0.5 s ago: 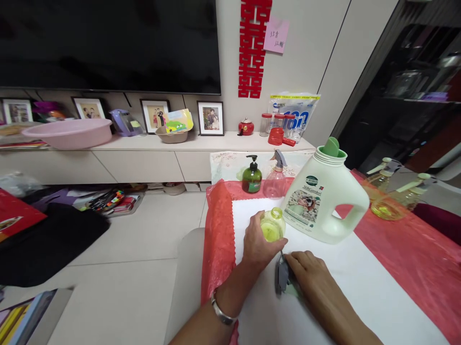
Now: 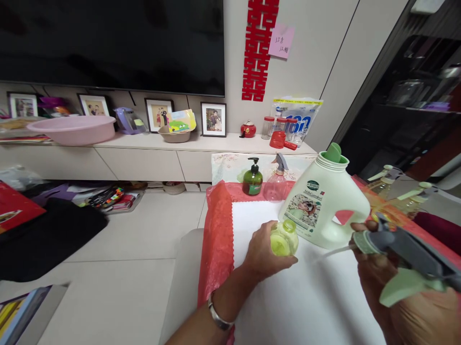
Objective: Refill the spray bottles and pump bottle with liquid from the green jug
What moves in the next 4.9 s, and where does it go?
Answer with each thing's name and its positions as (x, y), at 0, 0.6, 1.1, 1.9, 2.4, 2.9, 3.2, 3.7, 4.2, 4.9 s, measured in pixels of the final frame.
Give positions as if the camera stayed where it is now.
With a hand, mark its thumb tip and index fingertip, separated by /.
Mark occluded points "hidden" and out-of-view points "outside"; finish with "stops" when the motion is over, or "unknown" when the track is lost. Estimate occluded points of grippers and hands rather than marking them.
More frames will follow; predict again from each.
grey and green trigger spray head: (407, 257) (330, 220) (302, 222) (301, 228) (294, 225) (292, 222) (292, 222) (292, 220) (294, 216) (297, 217)
left hand: (294, 262)/(276, 223) (295, 265)/(280, 226) (296, 266)/(282, 228) (299, 270)/(281, 222) (294, 249)/(289, 222) (290, 249)/(290, 224) (291, 249)/(290, 225) (292, 250)/(289, 226) (292, 250)/(286, 220) (293, 248)/(287, 218)
right hand: (366, 247)/(365, 229) (310, 226)/(317, 205) (292, 232)/(292, 215) (293, 238)/(292, 218) (292, 233)/(294, 220) (290, 232)/(295, 221) (289, 232)/(293, 222) (291, 232)/(296, 224) (288, 231)/(290, 219) (289, 230)/(290, 220)

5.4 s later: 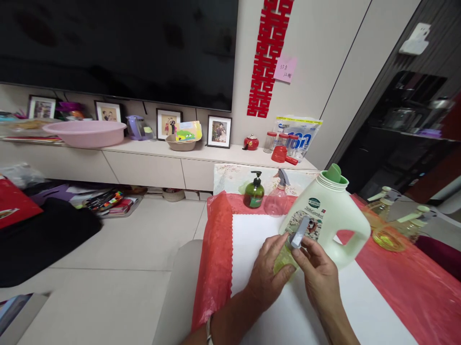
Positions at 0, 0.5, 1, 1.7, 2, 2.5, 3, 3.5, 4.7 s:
right hand: (294, 248)/(294, 236) (294, 249)/(294, 238) (289, 248)/(297, 241) (289, 247)/(295, 242) (292, 246)/(295, 239) (294, 246)/(292, 240) (289, 248)/(293, 243) (289, 248)/(293, 246) (288, 248)/(289, 248)

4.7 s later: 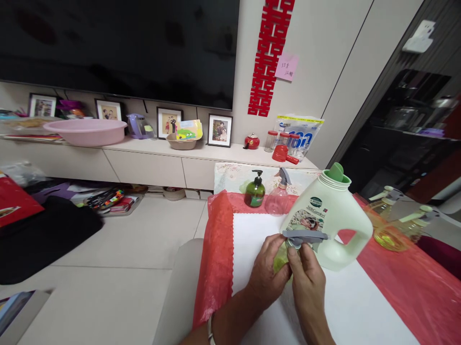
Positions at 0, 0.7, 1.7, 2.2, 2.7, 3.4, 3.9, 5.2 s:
right hand: (289, 247)/(290, 248) (290, 247)/(291, 244) (291, 248)/(291, 239) stops

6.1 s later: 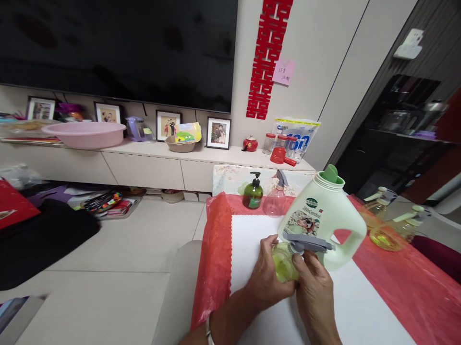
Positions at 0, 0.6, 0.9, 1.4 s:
yellow spray bottle body: (285, 264) (295, 277) (299, 286) (305, 278)
grey and green trigger spray head: (307, 243) (317, 239) (318, 239) (339, 260)
left hand: (293, 283)/(278, 239) (303, 300)/(296, 242) (296, 304)/(291, 237) (293, 282)/(301, 257)
right hand: (294, 253)/(293, 251) (306, 275)/(308, 246) (311, 298)/(307, 252) (302, 291)/(315, 263)

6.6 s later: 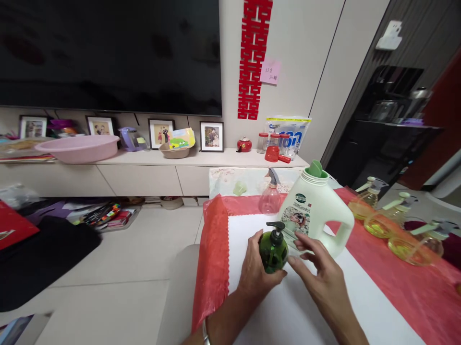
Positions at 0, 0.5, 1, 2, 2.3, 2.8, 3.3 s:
black pump head: (277, 231) (278, 234) (282, 236) (280, 234) (282, 229) (333, 222) (296, 266)
right hand: (292, 255)/(296, 236) (277, 240)/(288, 215) (276, 241)/(287, 213) (274, 243)/(293, 208) (280, 238)/(296, 206) (330, 239)/(334, 216) (298, 268)/(294, 259)

